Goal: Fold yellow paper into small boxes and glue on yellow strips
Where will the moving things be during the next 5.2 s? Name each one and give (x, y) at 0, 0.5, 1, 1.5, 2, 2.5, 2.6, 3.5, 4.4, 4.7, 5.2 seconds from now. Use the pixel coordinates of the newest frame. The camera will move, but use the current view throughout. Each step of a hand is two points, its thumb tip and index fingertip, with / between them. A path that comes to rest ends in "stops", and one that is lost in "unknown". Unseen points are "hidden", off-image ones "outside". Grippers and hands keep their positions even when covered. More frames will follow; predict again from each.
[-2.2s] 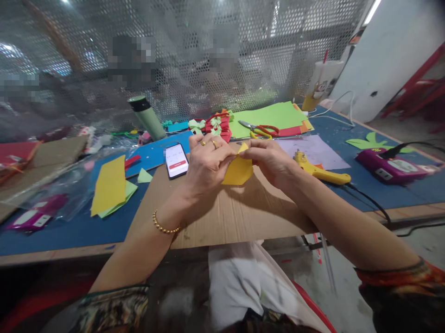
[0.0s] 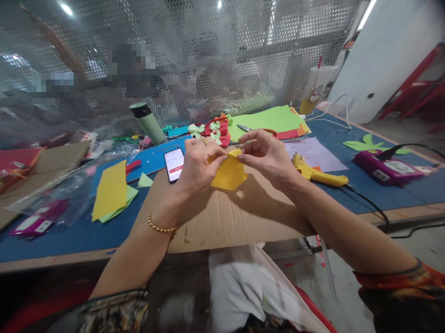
folded yellow paper box: (229, 171) (230, 172) (229, 172) (229, 171) (227, 172) (227, 173) (227, 173) (221, 175) (219, 180) stops
left hand: (225, 152)/(227, 158) (225, 153)/(227, 158) (225, 154)/(227, 158) (226, 157)/(226, 162) (223, 158)/(224, 162) (225, 156)/(227, 157) (227, 157)/(229, 157) (221, 153)/(219, 159) (229, 154)/(223, 162) (234, 157)/(225, 164) (225, 159)/(224, 165)
right hand: (229, 157)/(240, 145) (225, 158)/(235, 155) (229, 159)/(234, 158) (229, 157)/(236, 161) (228, 157)/(235, 161) (234, 157)/(232, 163) (234, 157)/(232, 163) (226, 162)/(231, 162) (227, 157)/(232, 167) (229, 161)/(232, 168) (230, 164)/(235, 170)

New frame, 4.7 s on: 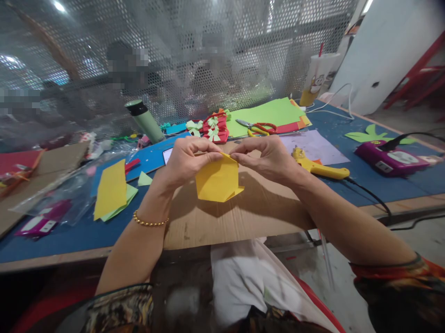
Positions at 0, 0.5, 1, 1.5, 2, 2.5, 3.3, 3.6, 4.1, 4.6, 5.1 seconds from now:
folded yellow paper box: (218, 178) (217, 179) (216, 177) (218, 179) (214, 196) (214, 186) (220, 181) (221, 175) (223, 178) (223, 182) (216, 177)
left hand: (231, 153)/(222, 160) (223, 155)/(222, 161) (222, 154)/(221, 160) (226, 154)/(223, 160) (228, 164)/(218, 171) (221, 143)/(222, 149) (229, 163)/(219, 166) (225, 160)/(219, 160) (227, 161)/(223, 161) (226, 162)/(227, 155) (220, 157)/(223, 158)
right hand: (227, 157)/(230, 164) (228, 160)/(233, 166) (227, 153)/(240, 169) (230, 159)/(242, 167) (228, 161)/(218, 163) (221, 166)/(232, 167) (220, 164)/(230, 165) (246, 125)/(246, 133) (235, 154)/(228, 157) (236, 158)/(230, 163) (325, 151)/(317, 150)

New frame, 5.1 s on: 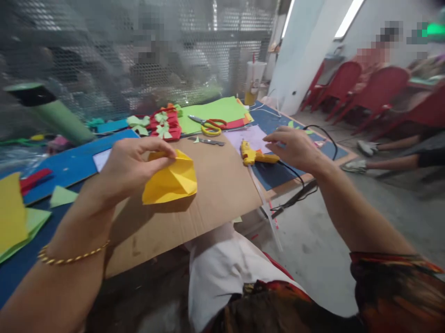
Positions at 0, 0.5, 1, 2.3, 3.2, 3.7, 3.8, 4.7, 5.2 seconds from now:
folded yellow paper box: (171, 179) (179, 179) (180, 179) (183, 179) (183, 180) (184, 182) (184, 182) (169, 170) (172, 168)
yellow hot glue gun: (256, 155) (256, 156) (258, 151) (239, 160) (261, 153) stops
left hand: (172, 156)/(177, 158) (180, 159)/(184, 161) (183, 158)/(185, 162) (184, 159)/(187, 164) (181, 161)/(187, 136) (184, 162)/(189, 137) (184, 163)/(190, 138) (166, 153)/(167, 125) (164, 150)/(164, 118)
right hand: (266, 144)/(261, 143) (263, 161)/(261, 155) (244, 163)/(251, 170) (228, 174)/(232, 176) (254, 145)/(254, 142) (193, 165)/(200, 166) (196, 166)/(201, 166) (210, 150)/(221, 155) (215, 194)/(226, 187)

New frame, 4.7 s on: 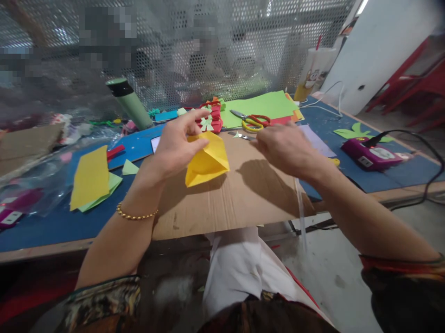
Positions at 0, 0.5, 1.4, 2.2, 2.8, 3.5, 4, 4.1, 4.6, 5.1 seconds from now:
folded yellow paper box: (207, 159) (210, 158) (217, 169) (215, 178) (223, 158) (231, 164) (233, 181) (233, 182) (234, 186) (238, 188)
left hand: (207, 142)/(213, 116) (206, 140)/(211, 109) (218, 149)/(223, 123) (227, 142)/(223, 145) (220, 148)/(221, 148) (222, 154)/(213, 158) (216, 178)/(209, 180) (215, 178)/(210, 177) (219, 177)/(232, 172) (219, 186)/(235, 186)
right hand: (248, 145)/(259, 152) (247, 190)/(259, 186) (231, 148)/(240, 155) (223, 160)/(240, 170) (238, 145)/(249, 160) (234, 149)/(252, 163) (234, 169)/(248, 174) (237, 170)/(247, 174) (241, 175)/(235, 181) (240, 159)/(237, 169)

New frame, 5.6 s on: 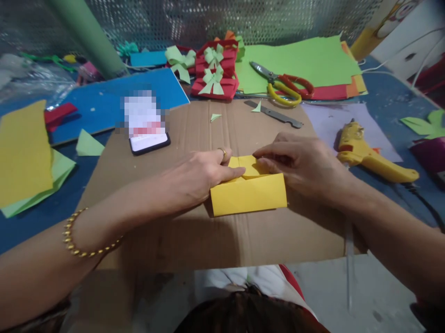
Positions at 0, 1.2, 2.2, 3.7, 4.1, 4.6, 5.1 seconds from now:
folded yellow paper box: (248, 186) (243, 190) (247, 187) (255, 182) (254, 179) (252, 178) (250, 175)
left hand: (228, 177)/(244, 182) (223, 179)/(215, 168) (251, 171)/(238, 168) (257, 162)/(251, 137) (259, 182)/(250, 133) (252, 187)/(255, 148) (250, 186)/(250, 156)
right hand: (260, 161)/(254, 165) (252, 175)/(261, 178) (240, 176)/(260, 176) (255, 156)/(268, 174) (259, 156)/(264, 171) (256, 157)/(262, 172) (254, 155)/(260, 169)

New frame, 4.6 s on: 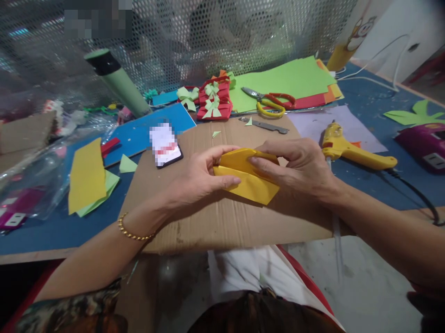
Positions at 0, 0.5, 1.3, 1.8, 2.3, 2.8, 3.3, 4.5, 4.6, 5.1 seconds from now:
folded yellow paper box: (246, 177) (244, 174) (242, 179) (242, 183) (249, 184) (252, 183) (254, 184) (254, 189) (253, 191) (249, 190)
left hand: (245, 183)/(247, 154) (245, 183)/(244, 161) (248, 174)/(244, 171) (237, 166)/(232, 176) (245, 177)/(244, 176) (239, 172)/(236, 182) (233, 169)/(225, 182) (233, 165)/(229, 174) (240, 160)/(232, 174) (248, 180)/(230, 185)
right hand: (246, 160)/(254, 171) (243, 158)/(252, 169) (242, 160)/(243, 164) (246, 158)/(246, 164) (246, 159)/(250, 166) (246, 158)/(251, 166) (244, 161)/(248, 167) (249, 162)/(241, 173) (249, 163)/(241, 174) (249, 168)/(236, 164)

